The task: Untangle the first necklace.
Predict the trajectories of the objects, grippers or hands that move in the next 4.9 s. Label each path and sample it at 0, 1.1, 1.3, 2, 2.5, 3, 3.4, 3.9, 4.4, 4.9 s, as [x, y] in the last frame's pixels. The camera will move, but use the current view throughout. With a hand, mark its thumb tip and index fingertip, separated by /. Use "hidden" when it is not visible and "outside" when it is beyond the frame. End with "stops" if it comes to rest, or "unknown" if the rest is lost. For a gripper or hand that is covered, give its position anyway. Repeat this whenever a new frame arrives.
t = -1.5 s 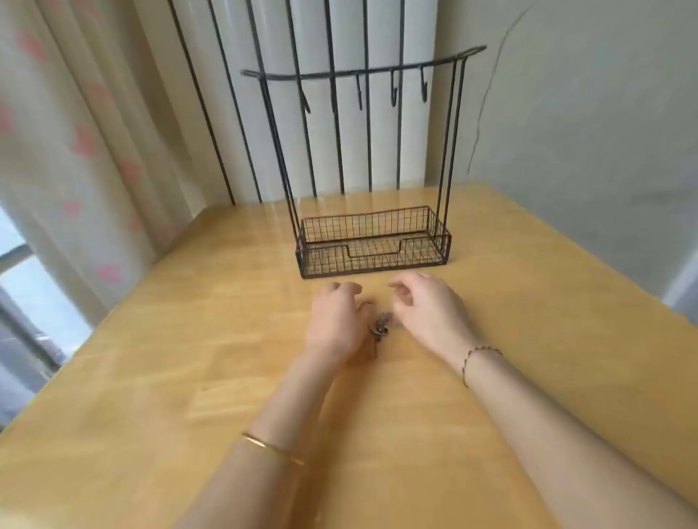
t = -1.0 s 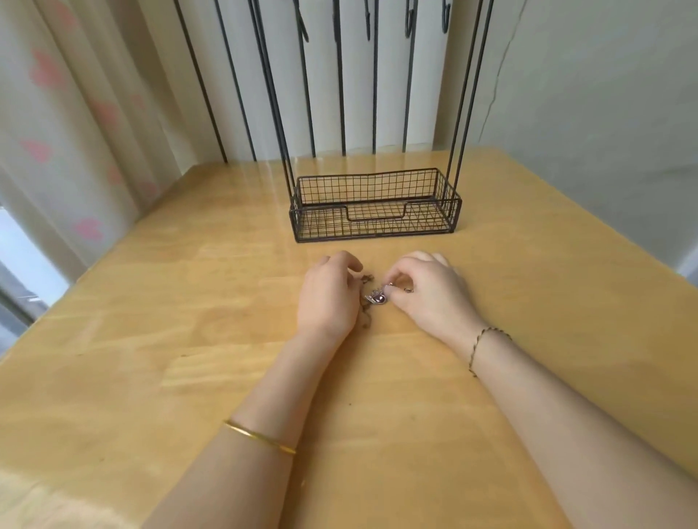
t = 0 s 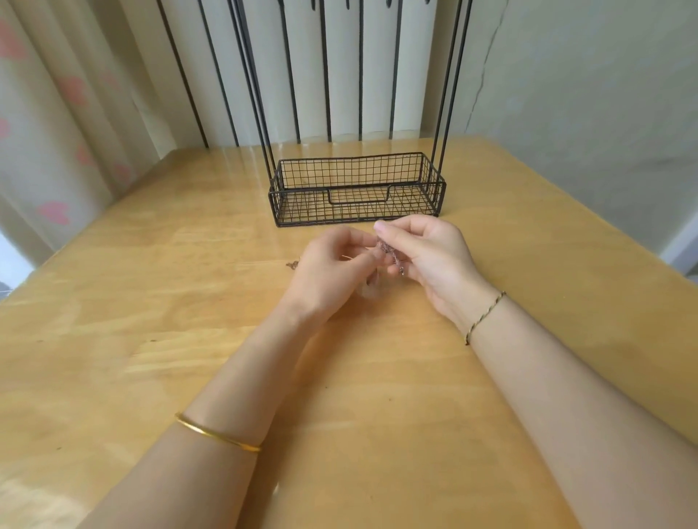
tangled silver necklace with purple pendant: [387, 255] [354, 247] [373, 243] [362, 247] [355, 246] [353, 248] [352, 242] [343, 242] [355, 245] [344, 246]
left hand: [379, 252]/[381, 248] [338, 229]/[342, 239] [361, 242]/[369, 246] [349, 236]/[351, 239] [353, 228]/[360, 233] [351, 230]/[352, 234] [336, 230]/[344, 232] [322, 233]/[332, 235] [334, 238]/[344, 234] [329, 224]/[335, 228]
right hand: [372, 224]/[377, 235] [376, 233]/[375, 240] [389, 220]/[386, 229] [388, 248]/[389, 227] [352, 253]/[360, 252] [358, 250]/[361, 248] [371, 235]/[370, 238] [402, 218]/[409, 211] [395, 226]/[402, 206] [384, 244]/[371, 241]

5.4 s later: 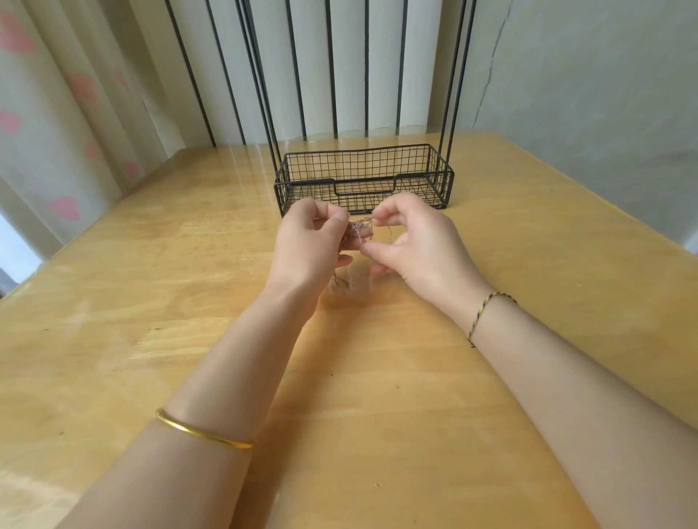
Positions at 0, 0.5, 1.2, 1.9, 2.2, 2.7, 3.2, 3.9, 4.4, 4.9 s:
tangled silver necklace with purple pendant: [358, 231] [359, 226] [353, 223] [358, 228] [361, 227] [386, 227] [353, 222] [380, 230] [370, 220] [356, 224]
left hand: [340, 207]/[343, 213] [340, 207]/[344, 215] [323, 204]/[331, 211] [338, 200]/[345, 207] [347, 198]/[352, 208] [374, 225]/[384, 237] [346, 209]/[349, 211] [379, 234]/[381, 235] [369, 220]/[373, 227] [357, 212]/[359, 216]
right hand: [360, 243]/[372, 216] [373, 225]/[372, 224] [384, 228]/[366, 218] [365, 234]/[358, 232] [366, 225]/[369, 225] [394, 199]/[400, 202] [381, 227]/[383, 218] [395, 207]/[380, 216] [402, 208]/[385, 214] [381, 205]/[380, 220]

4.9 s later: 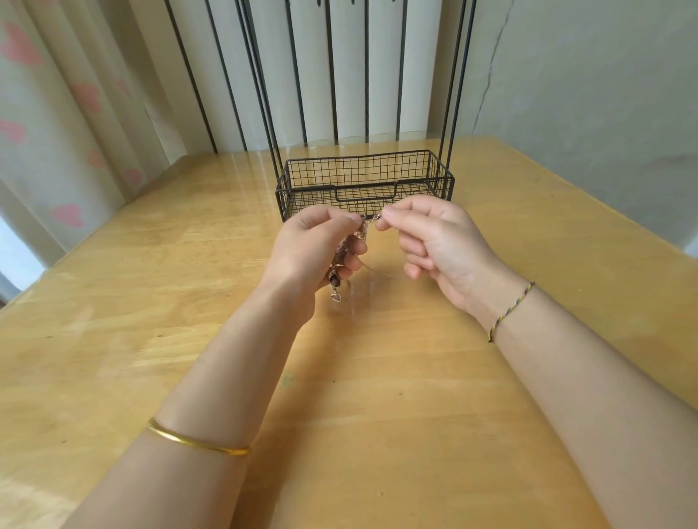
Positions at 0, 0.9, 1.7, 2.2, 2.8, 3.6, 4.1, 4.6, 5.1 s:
tangled silver necklace with purple pendant: [358, 230] [350, 229] [351, 237] [373, 231] [381, 245] [366, 240] [371, 244] [402, 257] [403, 259]
left hand: [358, 219]/[360, 223] [312, 202]/[315, 203] [348, 204]/[346, 181] [346, 233]/[350, 205] [370, 263]/[388, 260] [353, 230]/[366, 231] [350, 234]/[357, 238] [363, 244]/[375, 249] [368, 255]/[383, 243]
right hand: [382, 212]/[381, 227] [393, 216]/[402, 233] [403, 222]/[409, 221] [381, 217]/[382, 221] [402, 201]/[405, 218] [374, 225]/[378, 228] [372, 229]/[376, 233] [423, 261]/[417, 253] [408, 249]/[402, 253]

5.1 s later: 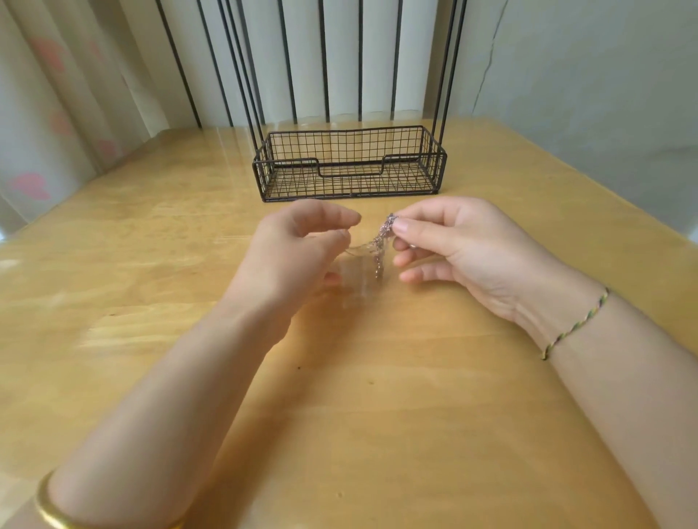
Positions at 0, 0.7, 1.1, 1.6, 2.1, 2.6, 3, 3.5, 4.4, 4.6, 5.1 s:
tangled silver necklace with purple pendant: [383, 236] [369, 220] [380, 224] [379, 219] [388, 225] [381, 221] [383, 233] [393, 223] [382, 222] [384, 221] [370, 228]
left hand: [344, 230]/[361, 217] [356, 205]/[358, 211] [381, 230]/[372, 225] [370, 215]/[379, 218] [398, 236]/[389, 241] [377, 224]/[381, 236] [382, 242]/[376, 256] [388, 248]/[382, 258] [364, 235]/[362, 235] [366, 242]/[360, 240] [364, 229]/[362, 223]
right hand: [389, 224]/[381, 228] [378, 230]/[375, 223] [392, 217]/[377, 207] [386, 208]/[385, 213] [386, 203]/[391, 205] [376, 230]/[381, 230] [383, 229]/[384, 235] [399, 221]/[407, 200] [381, 239]/[381, 230] [384, 230]/[388, 215] [384, 236]/[377, 218]

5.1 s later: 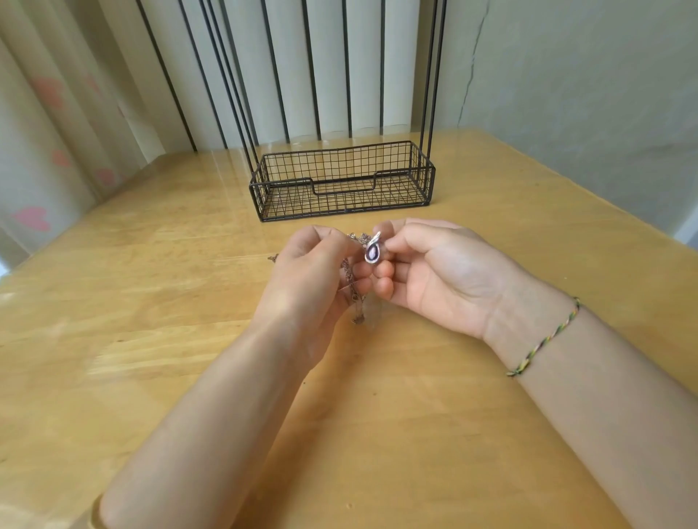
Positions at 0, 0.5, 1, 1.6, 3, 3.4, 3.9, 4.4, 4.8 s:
tangled silver necklace with purple pendant: [365, 244] [368, 253] [366, 252] [372, 254] [368, 238] [365, 228] [360, 231] stops
left hand: [360, 245]/[358, 241] [353, 256]/[345, 251] [353, 250]/[351, 248] [356, 250]/[350, 237] [356, 243]/[364, 224] [333, 231]/[356, 214] [336, 223]/[351, 224] [344, 228]/[356, 235] [350, 232]/[362, 208]
right hand: [379, 251]/[371, 235] [379, 242]/[379, 223] [387, 252]/[380, 235] [372, 250]/[371, 242] [372, 215]/[375, 250] [374, 226]/[378, 233] [375, 226]/[372, 221] [372, 238]/[363, 233] [389, 235]/[374, 231]

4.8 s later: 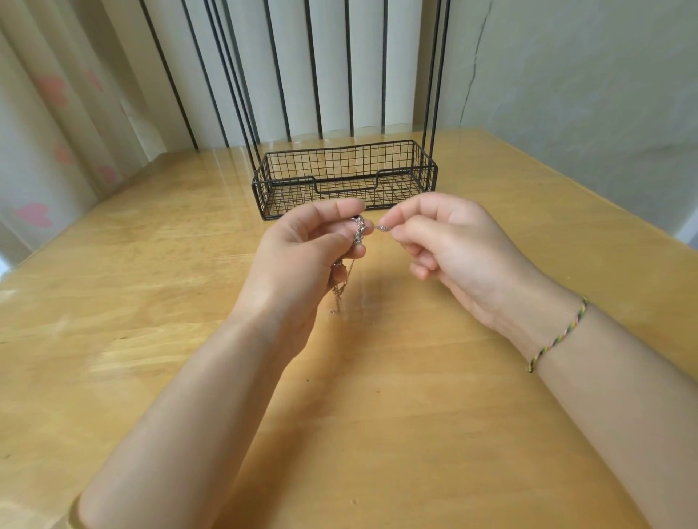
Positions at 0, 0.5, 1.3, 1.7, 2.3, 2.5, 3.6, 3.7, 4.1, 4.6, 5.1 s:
tangled silver necklace with purple pendant: [360, 230] [362, 233] [371, 224] [375, 218] [377, 221] [378, 225] [380, 234] [379, 235] [372, 228] [377, 236] [379, 231]
left hand: [353, 230]/[366, 206] [346, 236]/[375, 211] [368, 221]/[372, 223] [366, 214]/[373, 214] [370, 212]/[380, 223] [375, 218]/[382, 227] [370, 223]/[380, 229] [369, 224]/[379, 229] [365, 224]/[369, 230] [369, 224]/[369, 229] [381, 233]/[367, 232]
right hand: [393, 234]/[378, 229] [386, 229]/[376, 230] [378, 222]/[373, 205] [374, 224]/[369, 219] [375, 215]/[374, 207] [374, 216]/[373, 207] [383, 224]/[380, 224] [380, 219]/[377, 222] [376, 223]/[370, 225] [382, 229]/[376, 232] [382, 242]/[379, 239]

